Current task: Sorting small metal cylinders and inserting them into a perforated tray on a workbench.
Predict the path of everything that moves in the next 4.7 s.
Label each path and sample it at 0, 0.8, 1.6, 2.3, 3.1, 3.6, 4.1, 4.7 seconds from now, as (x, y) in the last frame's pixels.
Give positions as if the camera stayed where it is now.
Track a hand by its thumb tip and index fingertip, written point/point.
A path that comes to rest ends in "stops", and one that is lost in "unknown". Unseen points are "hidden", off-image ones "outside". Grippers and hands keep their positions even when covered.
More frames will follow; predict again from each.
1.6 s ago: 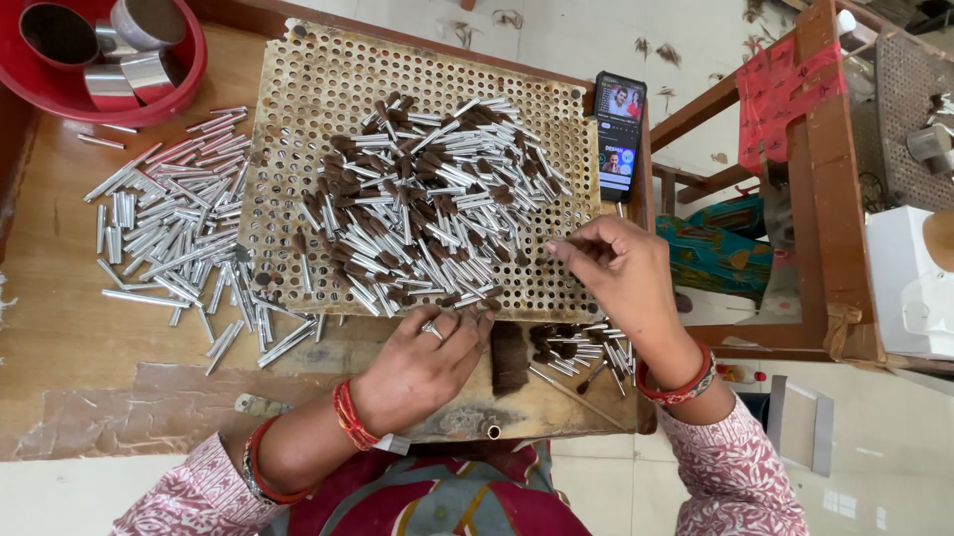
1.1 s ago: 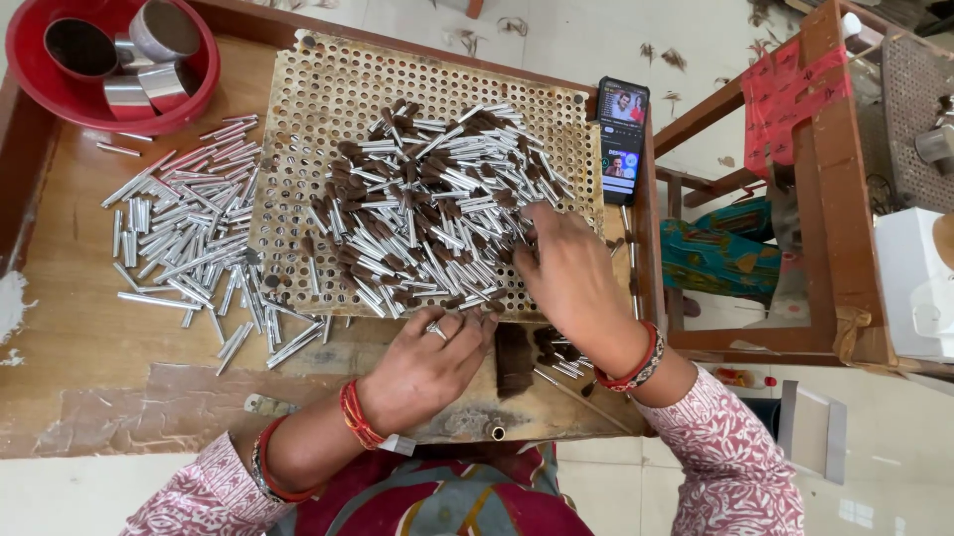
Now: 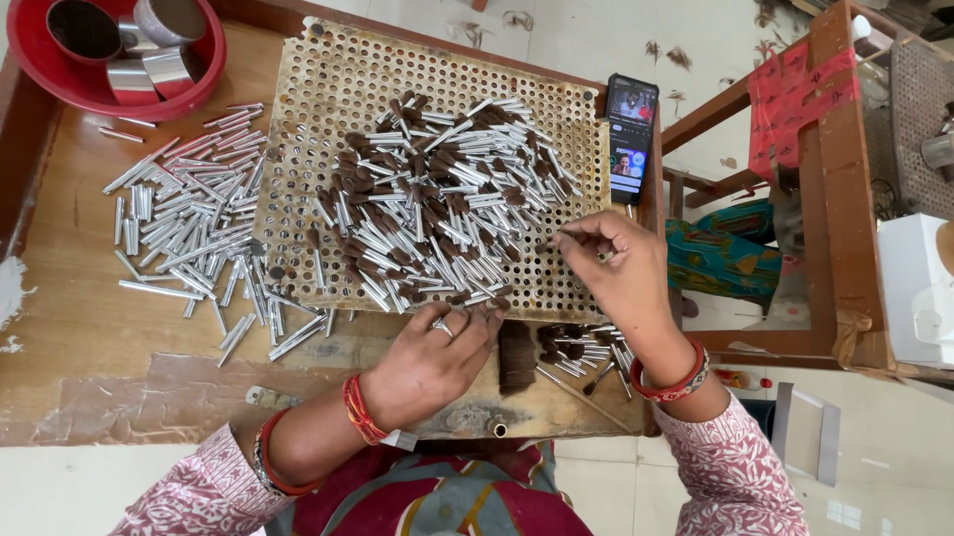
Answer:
silver ferrule with brown bristles: hidden (551, 225) (555, 253) hidden hidden hidden hidden hidden
silver ferrule with brown bristles: hidden hidden hidden hidden hidden (549, 206) (561, 231) (562, 263)
right hand: (561, 239)/(566, 235) (566, 242)/(567, 229) (563, 246)/(572, 240) (663, 128)/(658, 91) (665, 125)/(674, 87) (563, 211)/(567, 200) (588, 240)/(587, 226) (580, 253)/(583, 231)

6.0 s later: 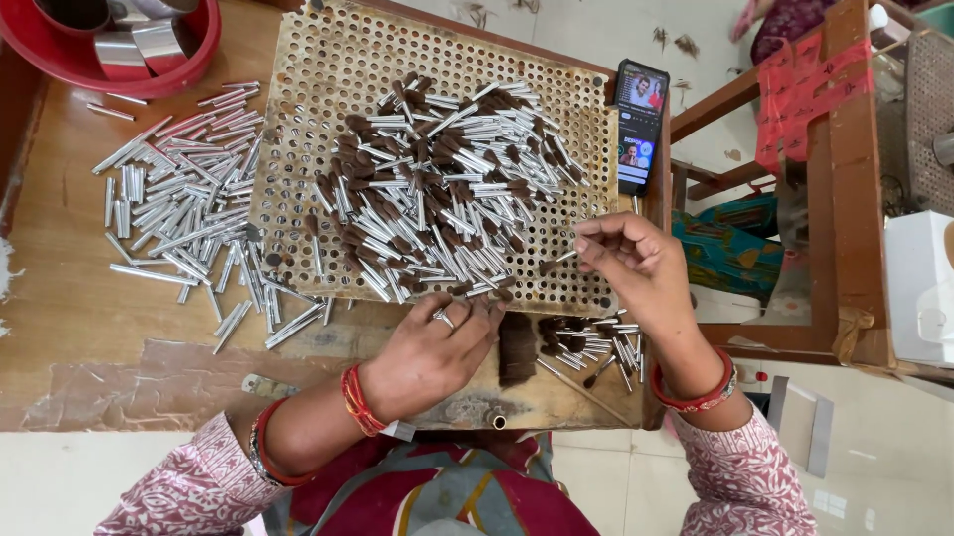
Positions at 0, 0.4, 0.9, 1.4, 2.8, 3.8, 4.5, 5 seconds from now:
silver ferrule with brown bristles: hidden hidden hidden hidden (535, 209) (581, 223) hidden hidden
silver ferrule with brown bristles: hidden hidden hidden hidden hidden hidden (553, 195) (591, 226)
right hand: (583, 247)/(581, 234) (575, 240)/(581, 222) (556, 217)/(568, 215) (559, 209)/(561, 189) (542, 218)/(579, 223) (590, 214)/(594, 199) (568, 211)/(574, 198) (615, 216)/(616, 204)

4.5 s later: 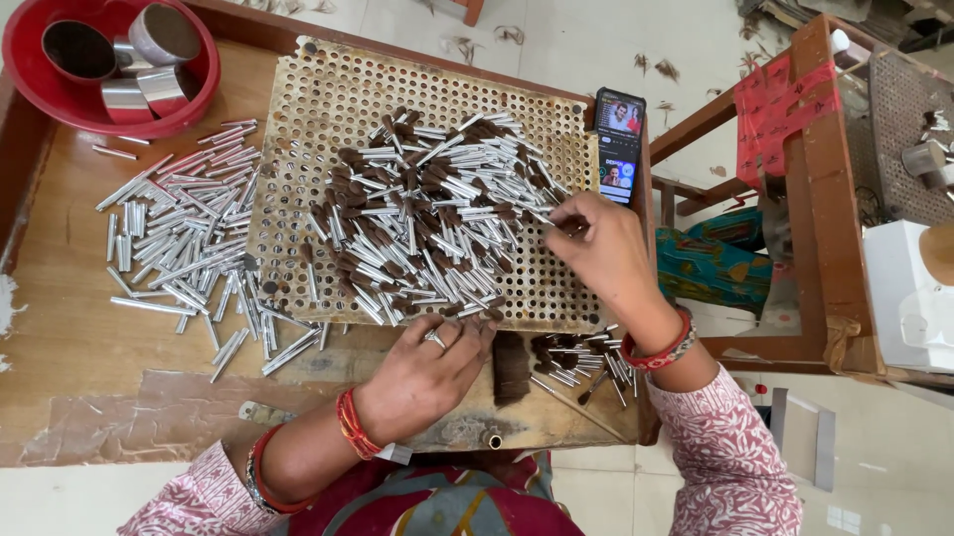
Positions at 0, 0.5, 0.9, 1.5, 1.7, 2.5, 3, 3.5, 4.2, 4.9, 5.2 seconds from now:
silver ferrule with brown bristles: (538, 216) (576, 244) (576, 242) hidden hidden hidden hidden hidden hidden hidden hidden
silver ferrule with brown bristles: hidden hidden hidden (557, 222) (585, 241) hidden hidden hidden hidden hidden hidden
silver ferrule with brown bristles: hidden hidden hidden hidden hidden (564, 201) (574, 206) (590, 218) (593, 247) hidden hidden
silver ferrule with brown bristles: hidden hidden hidden hidden hidden hidden hidden hidden hidden (547, 197) (595, 232)
right hand: (552, 231)/(558, 218) (598, 234)/(599, 222) (584, 240)/(591, 236) (567, 238)/(573, 226) (604, 238)/(601, 226) (573, 215)/(588, 217) (612, 226)/(613, 212) (605, 234)/(605, 225) (600, 243)/(610, 237) (558, 207)/(562, 198) (614, 228)/(610, 219)

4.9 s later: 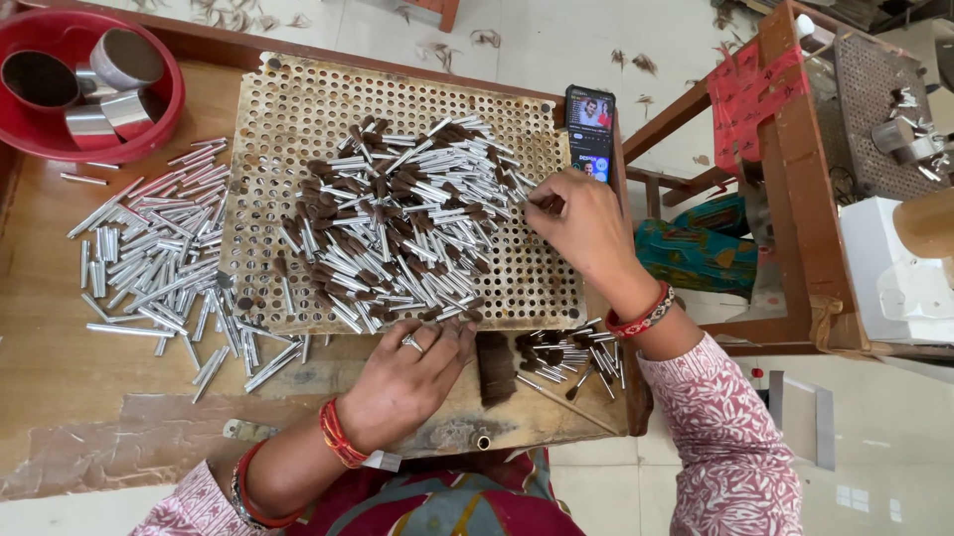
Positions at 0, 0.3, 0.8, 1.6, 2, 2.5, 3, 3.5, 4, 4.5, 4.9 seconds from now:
silver ferrule with brown bristles: (523, 198) (573, 230) (582, 244) hidden hidden hidden hidden hidden hidden hidden hidden
silver ferrule with brown bristles: hidden hidden hidden (544, 185) (583, 233) (577, 231) hidden hidden hidden hidden hidden
silver ferrule with brown bristles: hidden hidden hidden hidden hidden hidden hidden (526, 200) (583, 225) hidden hidden
right hand: (534, 207)/(538, 198) (592, 225)/(587, 217) (601, 232)/(601, 220) (558, 206)/(564, 193) (606, 221)/(606, 208) (583, 227)/(594, 226) (525, 203)/(529, 197) (544, 216)/(548, 206) (604, 216)/(602, 201) (584, 217)/(598, 220) (516, 219)/(520, 205)

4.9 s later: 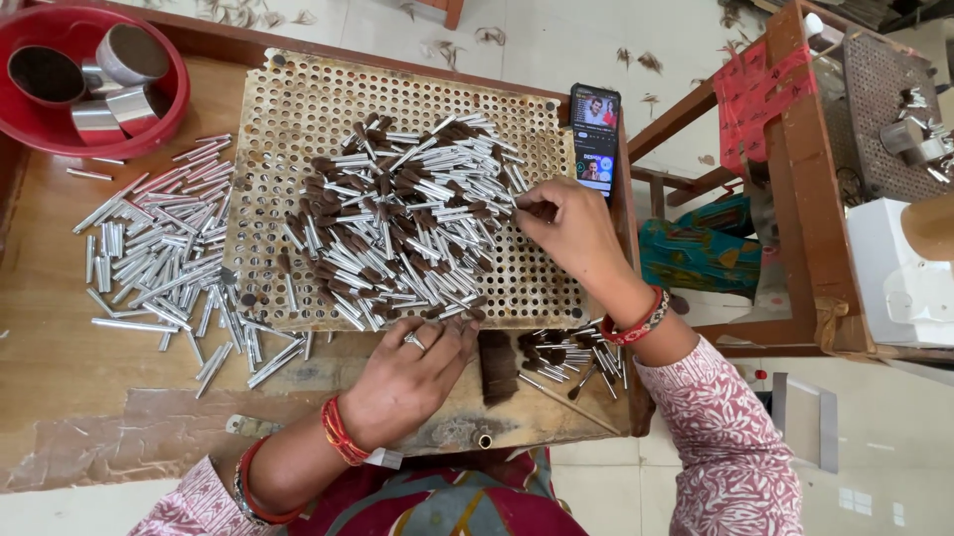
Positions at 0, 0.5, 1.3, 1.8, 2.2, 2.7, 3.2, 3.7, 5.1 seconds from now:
silver ferrule with brown bristles: (514, 205) (574, 222) hidden hidden hidden hidden hidden hidden hidden
silver ferrule with brown bristles: hidden hidden hidden (527, 202) (566, 225) hidden hidden hidden hidden
silver ferrule with brown bristles: hidden hidden hidden hidden hidden hidden (535, 200) (576, 232) hidden
right hand: (518, 216)/(523, 202) (596, 208)/(589, 199) (546, 213)/(567, 212) (546, 215)/(549, 203) (586, 213)/(584, 199) (556, 217)/(579, 217) (547, 219)/(556, 207) (594, 219)/(595, 205) (587, 220)/(582, 209)

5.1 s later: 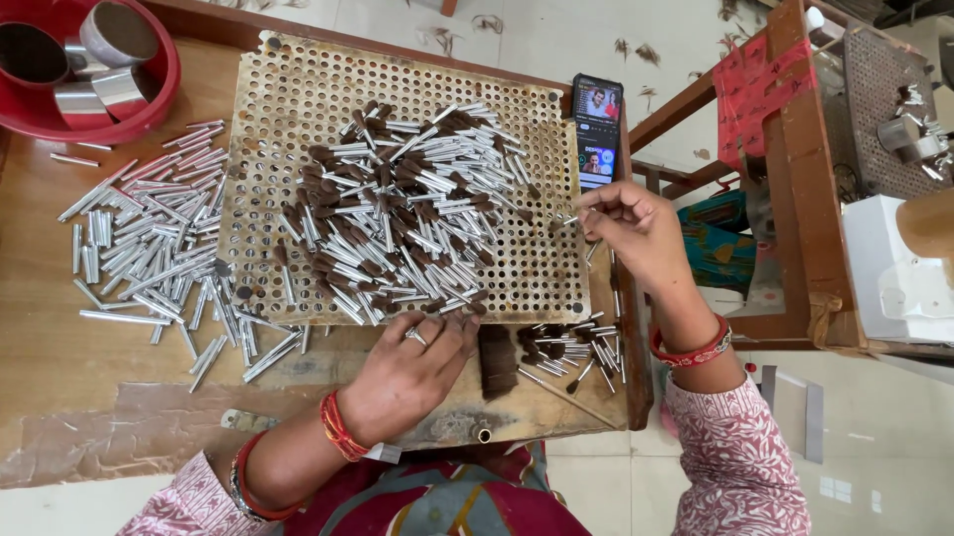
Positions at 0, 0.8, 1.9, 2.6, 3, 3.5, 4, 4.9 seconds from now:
silver ferrule with brown bristles: hidden (535, 216) (554, 217) hidden hidden hidden hidden hidden
silver ferrule with brown bristles: hidden hidden hidden (496, 203) (528, 194) (553, 210) (553, 210) hidden
right hand: (586, 216)/(581, 205) (541, 220)/(565, 213) (566, 211)/(577, 185) (504, 211)/(512, 196) (544, 219)/(555, 208) (559, 210)/(558, 199) (570, 206)/(567, 197) (522, 216)/(562, 219)

